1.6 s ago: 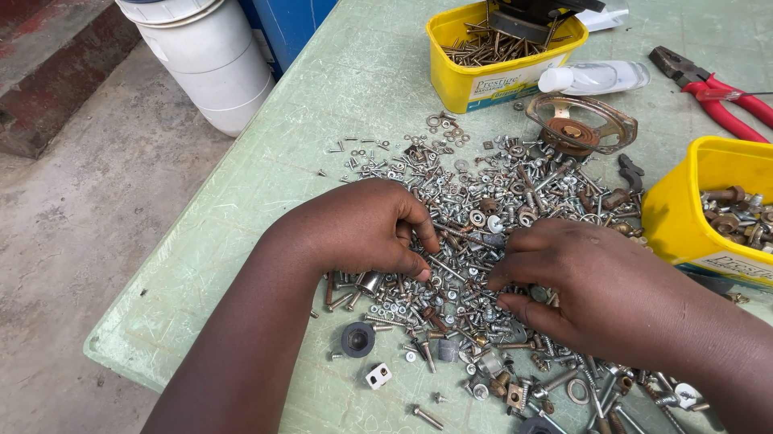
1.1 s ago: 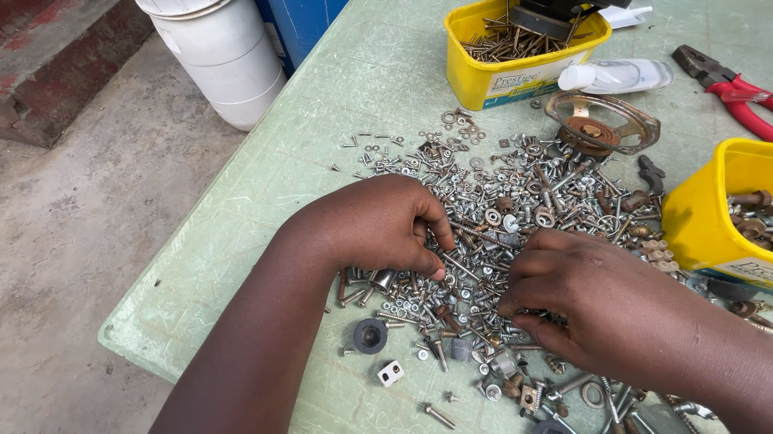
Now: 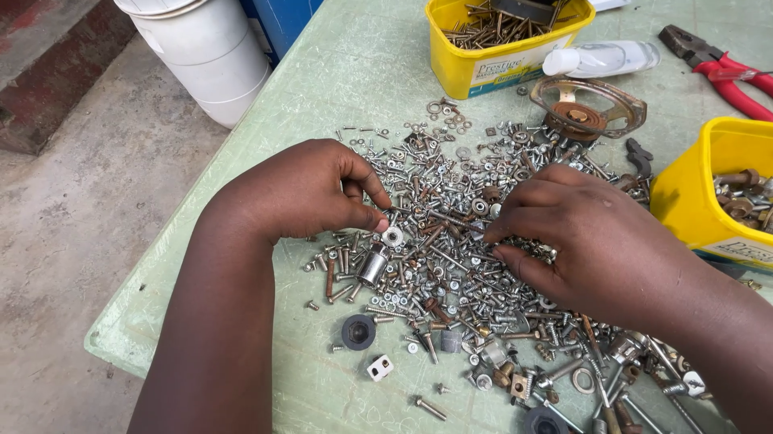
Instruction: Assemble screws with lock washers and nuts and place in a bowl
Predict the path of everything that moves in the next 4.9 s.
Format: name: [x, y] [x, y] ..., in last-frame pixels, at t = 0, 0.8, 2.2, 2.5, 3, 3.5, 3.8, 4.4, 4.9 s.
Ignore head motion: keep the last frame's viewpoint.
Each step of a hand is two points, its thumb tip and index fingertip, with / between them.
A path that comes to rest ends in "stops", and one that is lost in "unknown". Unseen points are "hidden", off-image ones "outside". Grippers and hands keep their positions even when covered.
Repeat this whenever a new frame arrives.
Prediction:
left hand: [384, 229]/[388, 215] [408, 197]/[447, 194] [401, 176]/[427, 162] [375, 167]/[401, 157] [344, 148]/[363, 143] [334, 193]/[348, 187] [327, 217]/[346, 213] [331, 217]/[344, 219] [323, 183]/[341, 192]
right hand: [493, 256]/[487, 241] [494, 265]/[485, 238] [470, 228]/[466, 221] [471, 227]/[455, 217] [480, 207]/[478, 204] [490, 210]/[486, 204] [484, 210]/[478, 206] [482, 203]/[472, 190] [489, 201]/[481, 192]

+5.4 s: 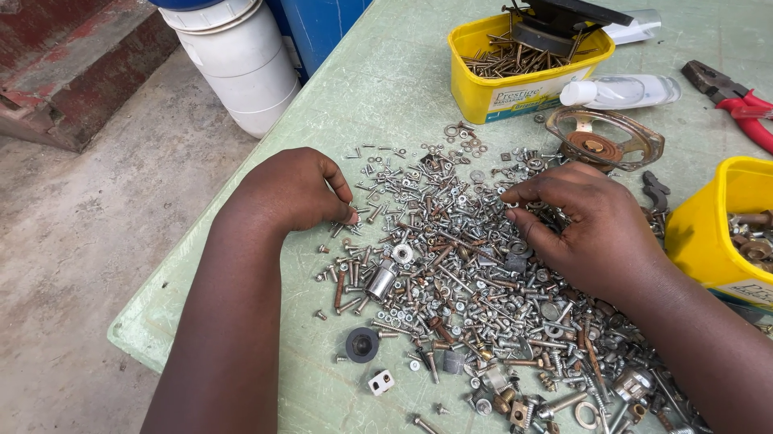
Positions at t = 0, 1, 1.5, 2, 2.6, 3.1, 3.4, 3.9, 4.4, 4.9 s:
handful of small nuts and washers: hidden hidden hidden hidden hidden [707, 322] [740, 331] [737, 330] [735, 329] [696, 353]
left hand: [355, 225]/[349, 210] [438, 249]/[442, 232] [434, 288]/[433, 276] [499, 302]/[492, 286] [543, 358]/[524, 334] [541, 329]/[531, 324] [540, 326]/[530, 311] [539, 320]/[528, 304] stops
right hand: [510, 214]/[507, 201] [516, 216]/[507, 203] [570, 177]/[571, 157] [628, 308]/[611, 284] [638, 319]/[624, 296] [641, 310]/[635, 293] [646, 323]/[635, 303] [632, 343]/[615, 324] [643, 317]/[638, 291] [620, 341]/[610, 334]

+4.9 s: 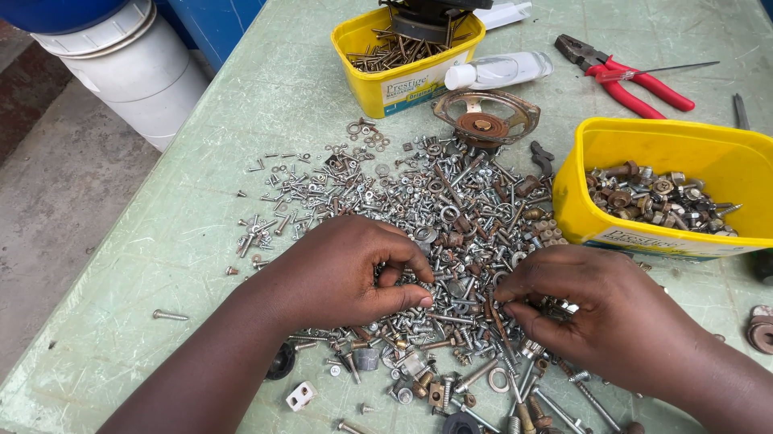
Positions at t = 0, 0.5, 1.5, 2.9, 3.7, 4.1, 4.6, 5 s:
short silver bolt: hidden hidden [437, 278] [440, 249] [446, 256] [448, 252] [447, 257] [431, 250]
small silver nut: hidden hidden [527, 258] [459, 243] [456, 247] [457, 244] [456, 251] [459, 244]
handful of small nuts and washers: [563, 307] [569, 290] hidden hidden hidden hidden hidden hidden
left hand: [429, 300]/[428, 286] [436, 304]/[441, 286] [431, 288]/[433, 277] [442, 267]/[432, 252] [446, 272]/[438, 257] [444, 266]/[439, 252] [444, 275]/[438, 262] [432, 265]/[430, 255]
right hand: [503, 310]/[495, 305] [505, 298]/[501, 284] [526, 278]/[519, 255] [459, 256]/[456, 236] [462, 258]/[460, 237] [461, 256]/[451, 237] [459, 263]/[448, 249] [461, 254]/[452, 239]

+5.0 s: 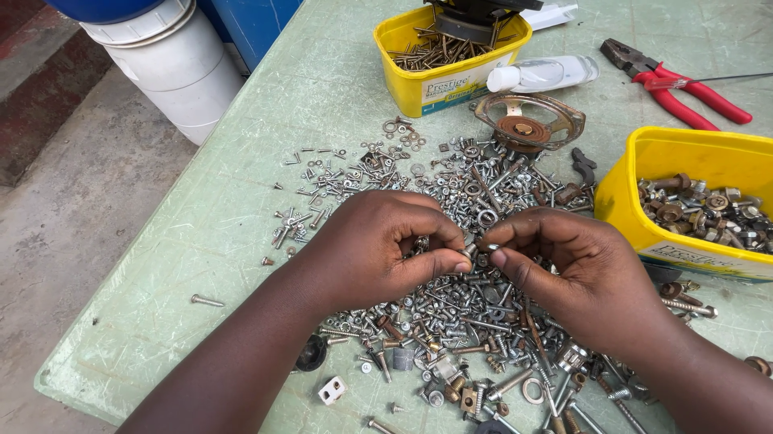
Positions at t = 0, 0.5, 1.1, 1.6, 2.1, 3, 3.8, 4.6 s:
short silver bolt: [467, 252] [446, 253] hidden hidden hidden hidden hidden hidden
handful of small nuts and washers: hidden [680, 229] [756, 247] hidden hidden [591, 324] hidden hidden
left hand: [468, 267]/[465, 256] [437, 260]/[449, 258] [450, 280]/[465, 268] [474, 311]/[497, 297] [458, 275]/[472, 253] [520, 319]/[523, 312] [469, 299]/[471, 284] [459, 279]/[469, 260]
right hand: [495, 258]/[486, 242] [579, 229]/[569, 210] [665, 256]/[641, 220] [594, 289]/[572, 270] [614, 312]/[588, 313] [532, 323]/[528, 315] [657, 344]/[649, 353] [633, 279]/[594, 229]

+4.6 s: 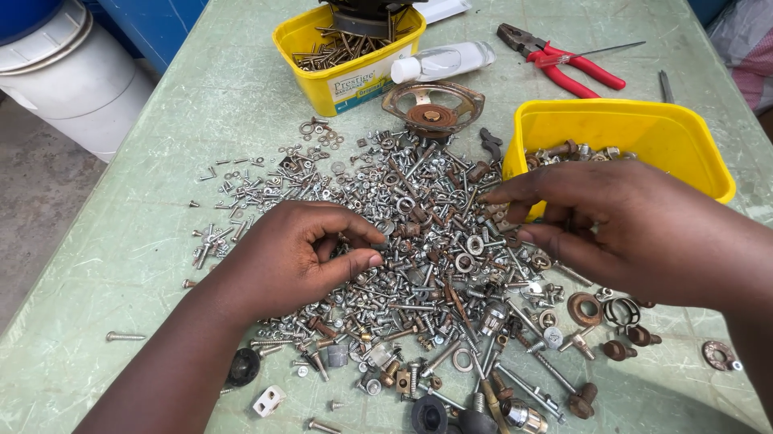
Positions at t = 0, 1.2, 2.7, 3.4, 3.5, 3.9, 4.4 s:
left hand: [376, 264]/[385, 244] [340, 217]/[344, 200] [293, 208]/[298, 192] [246, 200]/[236, 190] [243, 201]/[237, 193] [231, 199]/[238, 189] [248, 199]/[258, 185]
right hand: [523, 237]/[488, 197] [492, 265]/[474, 261] [430, 277]/[422, 224] [377, 280]/[368, 248] [376, 280]/[369, 248] [327, 207]/[325, 191] [333, 226]/[331, 219]

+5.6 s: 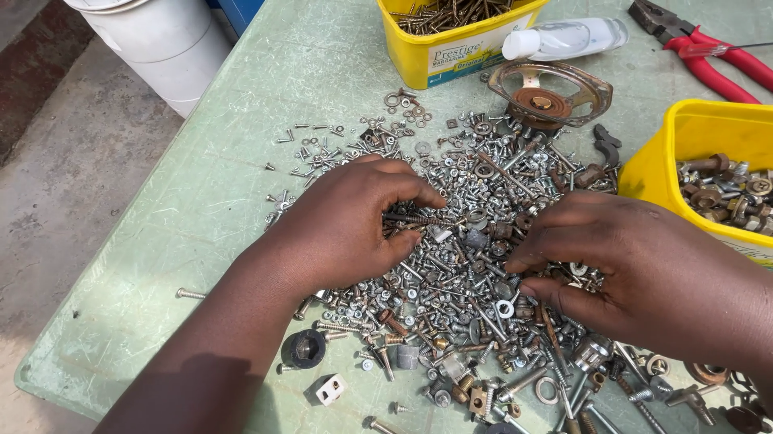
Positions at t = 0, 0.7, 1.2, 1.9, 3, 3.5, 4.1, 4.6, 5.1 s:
handful of small nuts and washers: [585, 276] [572, 320] [578, 280] hidden [586, 288] [582, 292] [578, 297] [580, 288] [583, 280]
long dark screw: [417, 219] [417, 221] [416, 219] [421, 221] [445, 230] stops
left hand: [416, 240]/[439, 206] [424, 238]/[442, 205] [428, 238]/[444, 205] [432, 239]/[447, 207] [429, 282]/[425, 269] [430, 263]/[428, 254] [429, 260]/[427, 245] [405, 218]/[409, 200] [372, 222]/[370, 218]
right hand: [522, 294]/[510, 275] [535, 339]/[525, 332] [535, 284]/[527, 275] [498, 316]/[485, 296] [532, 303]/[539, 286] [507, 325]/[475, 290] [543, 306]/[502, 245] [507, 292]/[495, 269] [521, 296]/[533, 275]

